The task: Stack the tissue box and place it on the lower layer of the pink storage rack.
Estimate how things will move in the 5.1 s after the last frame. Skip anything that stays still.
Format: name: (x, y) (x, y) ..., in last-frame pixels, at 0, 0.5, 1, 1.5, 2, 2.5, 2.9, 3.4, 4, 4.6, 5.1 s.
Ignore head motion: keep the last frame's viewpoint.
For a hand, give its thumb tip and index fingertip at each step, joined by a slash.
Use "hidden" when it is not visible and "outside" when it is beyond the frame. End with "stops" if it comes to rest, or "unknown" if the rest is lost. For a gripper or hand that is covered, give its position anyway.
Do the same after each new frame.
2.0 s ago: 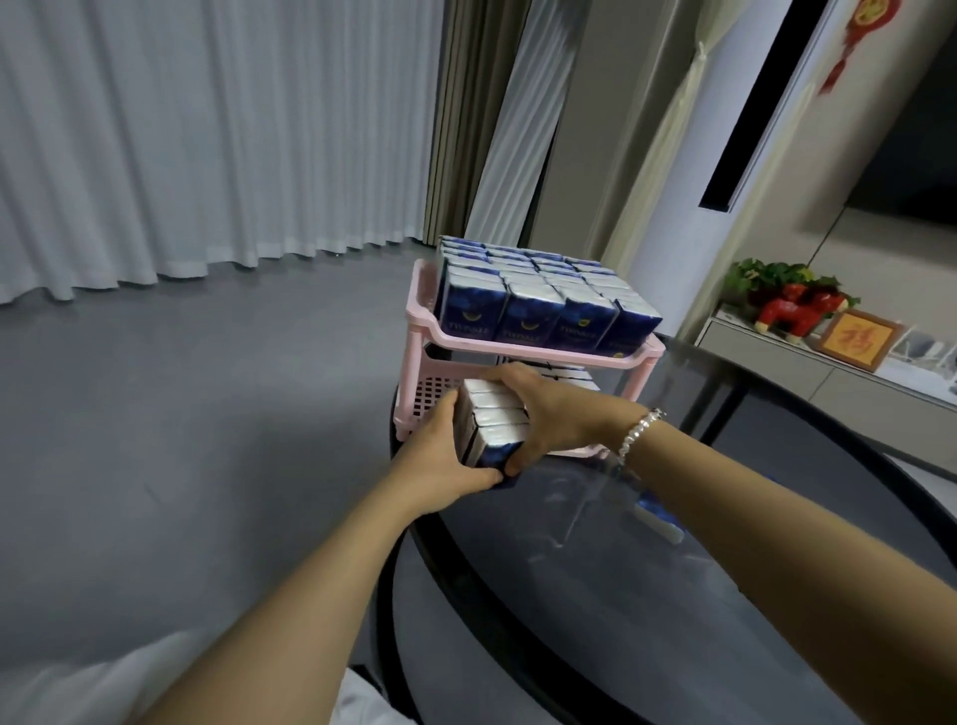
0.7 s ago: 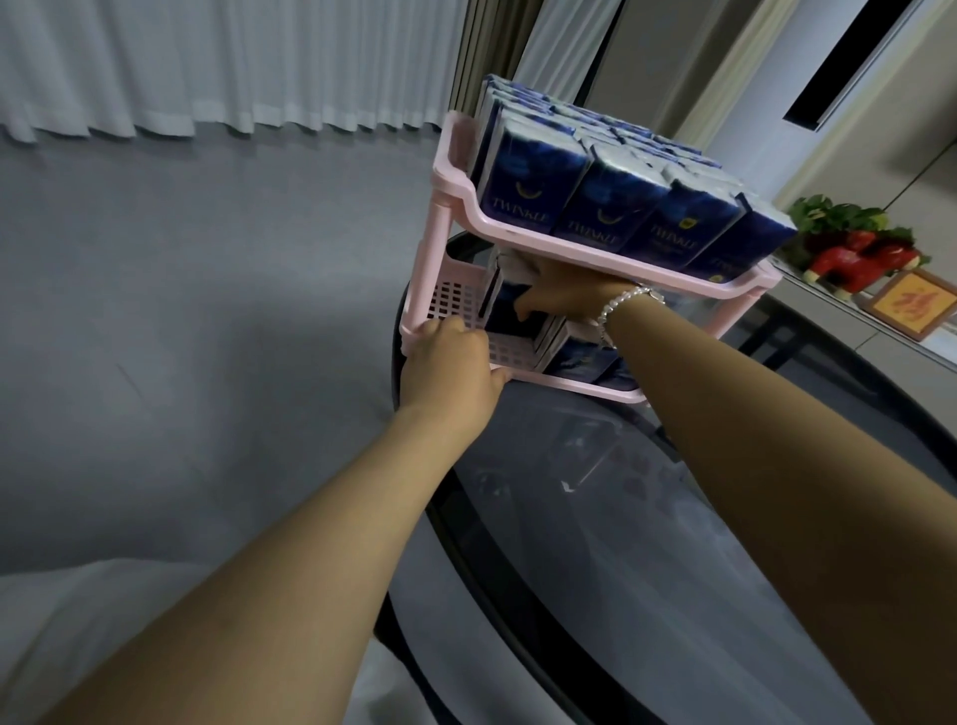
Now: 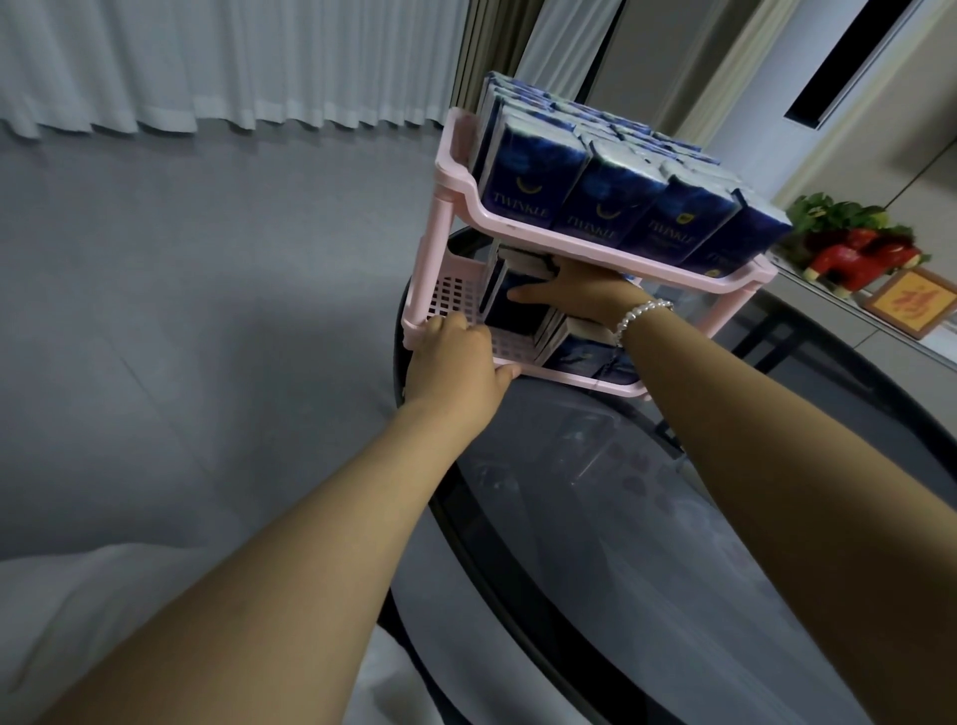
blue tissue pack: (701, 467) (701, 467) (701, 467) (701, 467) (701, 467) (712, 440) (731, 433) (729, 451) (699, 449) (686, 440) (694, 434)
blue tissue pack: hidden hidden hidden (856, 494) (856, 494) (866, 480) (828, 485) (869, 463) (748, 451) (724, 441) (737, 436)
blue tissue pack: hidden hidden hidden (796, 436) (796, 436) (796, 436) (796, 436) (796, 436) (796, 436) (771, 442) (817, 432)
left hand: (516, 358)/(483, 335) (518, 357)/(484, 336) (525, 358)/(493, 339) (647, 410)/(623, 392) (738, 467)/(691, 430) (729, 445)/(729, 403) (746, 418)/(742, 410) (754, 398)/(752, 389) (755, 443)/(717, 412) (733, 426)/(700, 396) (746, 418)/(713, 392)
right hand: (508, 292)/(525, 247) (505, 298)/(523, 249) (535, 291)/(545, 257) (689, 408)/(676, 374) (783, 509)/(779, 475) (804, 480)/(797, 449) (809, 476)/(805, 444) (886, 439)/(872, 425) (830, 420)/(815, 414) (764, 453)/(759, 402) (843, 418)/(815, 416)

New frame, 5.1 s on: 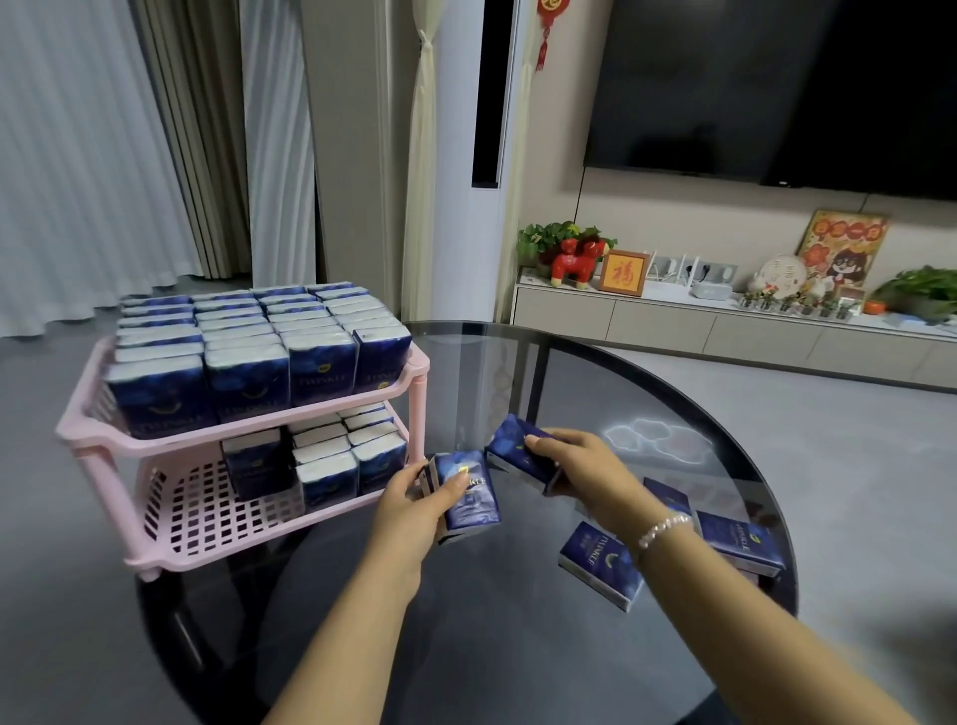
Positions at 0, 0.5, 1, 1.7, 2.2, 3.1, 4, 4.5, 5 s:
blue tissue pack: (452, 499) (414, 522) (373, 548) (317, 540) (246, 459) (262, 453) (262, 453) hidden hidden
blue tissue pack: (467, 492) (433, 516) (381, 564) (325, 555) (252, 476) (260, 470) (271, 476) hidden hidden
blue tissue pack: (523, 451) (460, 504) (394, 577) (344, 566) (269, 494) stops
blue tissue pack: (603, 565) (603, 565) (603, 565) (603, 565) (603, 565) (603, 565) (606, 561) (585, 546) (543, 510)
left hand: (467, 473)/(447, 459) (443, 494)/(419, 478) (397, 590)/(361, 497) (341, 579)/(299, 505) (256, 500)/(208, 440) (274, 500)/(216, 461) (566, 549)/(548, 518) (580, 541)/(553, 499) (539, 510)/(518, 496)
right hand: (525, 438)/(517, 441) (458, 497)/(434, 502) (407, 553)/(387, 474) (347, 561)/(313, 486) (260, 492)/(244, 417) (308, 481)/(301, 436) (616, 563)/(626, 524) (601, 552)/(605, 518) (602, 498)/(599, 449)

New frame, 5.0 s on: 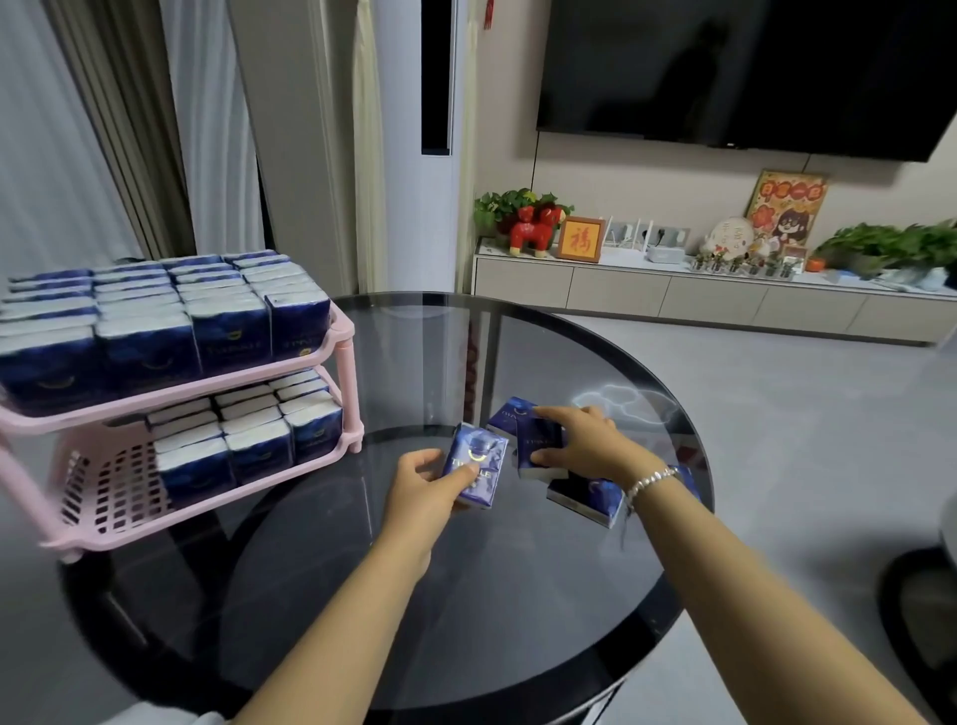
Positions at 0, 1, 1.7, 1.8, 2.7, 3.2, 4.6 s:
blue tissue pack: (476, 465) (454, 457) (427, 457) (427, 458) (440, 467) (425, 463) (293, 505)
blue tissue pack: (541, 445) (471, 443) (445, 446) (445, 445) (454, 462) (438, 456) (305, 503)
blue tissue pack: (510, 417) (510, 417) (506, 419) (501, 414) (471, 447) (457, 447) (321, 499)
blue tissue pack: hidden (541, 445) (541, 445) (541, 445) (542, 448) (542, 449) (340, 491)
left hand: (471, 466)/(453, 454) (468, 438)/(462, 431) (441, 437)/(421, 427) (438, 437)/(420, 427) (474, 454)/(451, 443) (462, 452)/(430, 439) (356, 513)/(311, 472)
right hand: (533, 450)/(533, 405) (490, 432)/(497, 446) (497, 418)/(523, 414) (493, 420)/(514, 399) (464, 425)/(461, 406) (534, 442)/(552, 434) (353, 491)/(326, 490)

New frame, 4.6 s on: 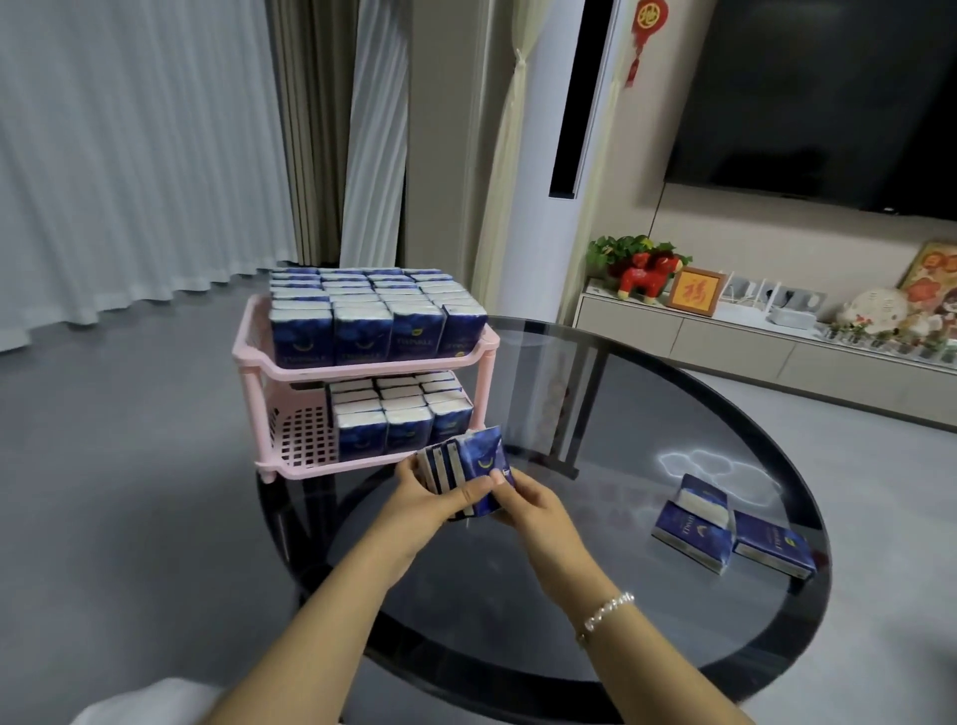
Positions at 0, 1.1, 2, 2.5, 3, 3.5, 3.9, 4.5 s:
blue tissue pack: (464, 472) (447, 504) hidden hidden hidden hidden hidden hidden
blue tissue pack: (484, 468) (454, 529) (318, 464) (312, 428) (312, 418) stops
left hand: (499, 487)/(447, 453) (474, 550)/(394, 443) (314, 490)/(247, 435) (308, 452)/(272, 440) (277, 447)/(260, 432) (280, 446)/(261, 431) (290, 446)/(254, 424) (446, 468)/(445, 457)
right hand: (489, 473)/(467, 467) (468, 533)/(425, 447) (326, 477)/(297, 388) (316, 441)/(301, 378) (309, 420)/(307, 395) (297, 422)/(291, 391) (306, 412)/(314, 386) (463, 475)/(450, 464)

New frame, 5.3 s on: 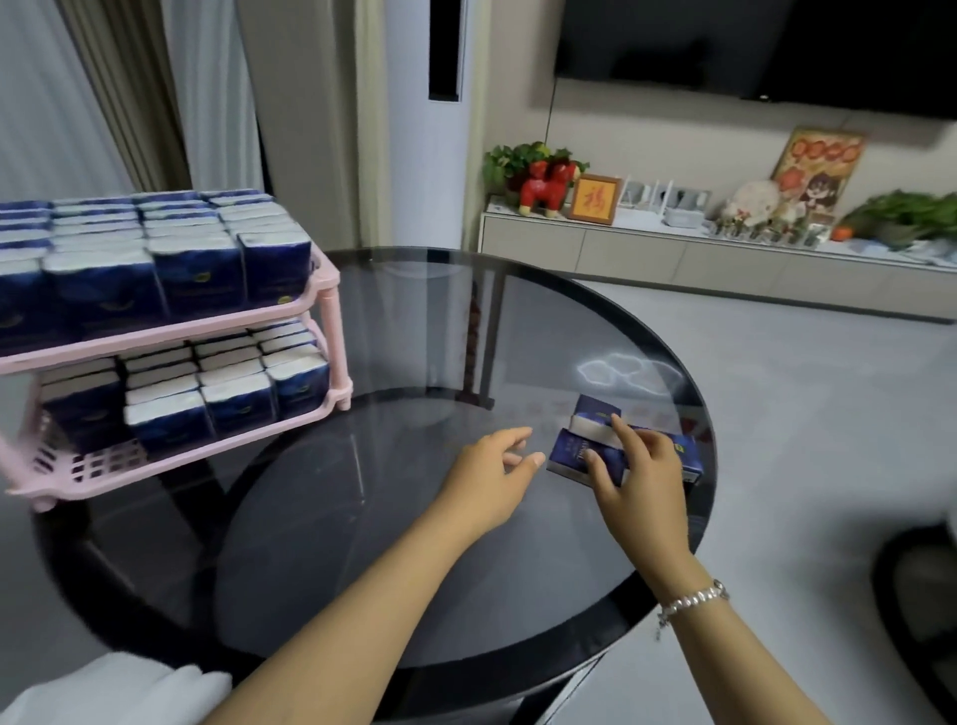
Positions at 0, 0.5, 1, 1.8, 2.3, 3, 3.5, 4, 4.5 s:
blue tissue pack: (585, 459) (519, 473) (476, 448) (447, 428) (473, 440) (466, 445) (434, 445) (361, 467) (257, 485)
blue tissue pack: (597, 420) (597, 420) (544, 422) (524, 424) (495, 437) (486, 441) (453, 439) (380, 464) (268, 499)
blue tissue pack: (680, 453) (680, 453) (680, 453) (680, 453) (680, 453) (559, 471) (527, 476) (424, 458) (292, 510)
left hand: (538, 450)/(530, 418) (520, 470)/(494, 423) (481, 443)/(455, 441) (442, 412)/(442, 411) (502, 431)/(490, 415) (490, 438)/(473, 418) (460, 435)/(441, 418) (402, 467)/(390, 424) (301, 538)/(252, 436)
right hand: (589, 453)/(613, 415) (531, 462)/(536, 429) (551, 411)/(555, 378) (539, 400)/(534, 412) (527, 415)/(525, 418) (550, 473)/(534, 449) (512, 482)/(535, 446) (428, 447)/(418, 402) (286, 521)/(259, 415)

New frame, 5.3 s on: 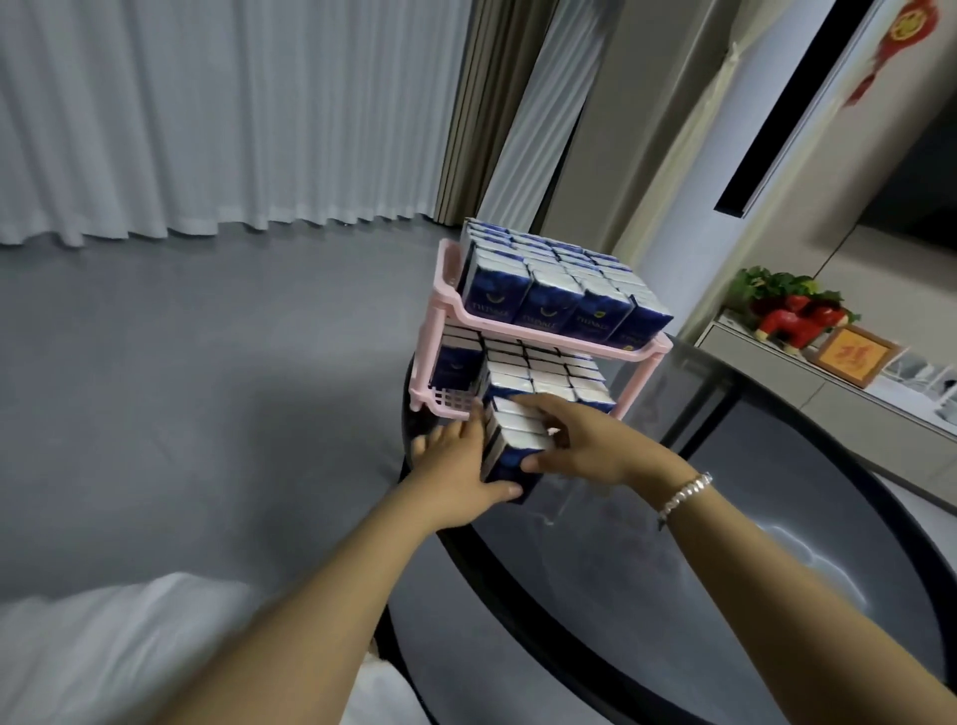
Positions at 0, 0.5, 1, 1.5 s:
blue tissue pack: (511, 428) (471, 356) (465, 358) (478, 351)
blue tissue pack: (514, 442) (470, 371) (466, 373) (476, 364)
blue tissue pack: (517, 463) (469, 388) (464, 391) (473, 380)
left hand: (522, 479)/(476, 388) (460, 409)/(409, 354) (452, 393)/(426, 371) (475, 374)/(438, 346)
right hand: (519, 461)/(508, 397) (471, 383)/(475, 325) (459, 384)/(462, 328) (492, 377)/(506, 347)

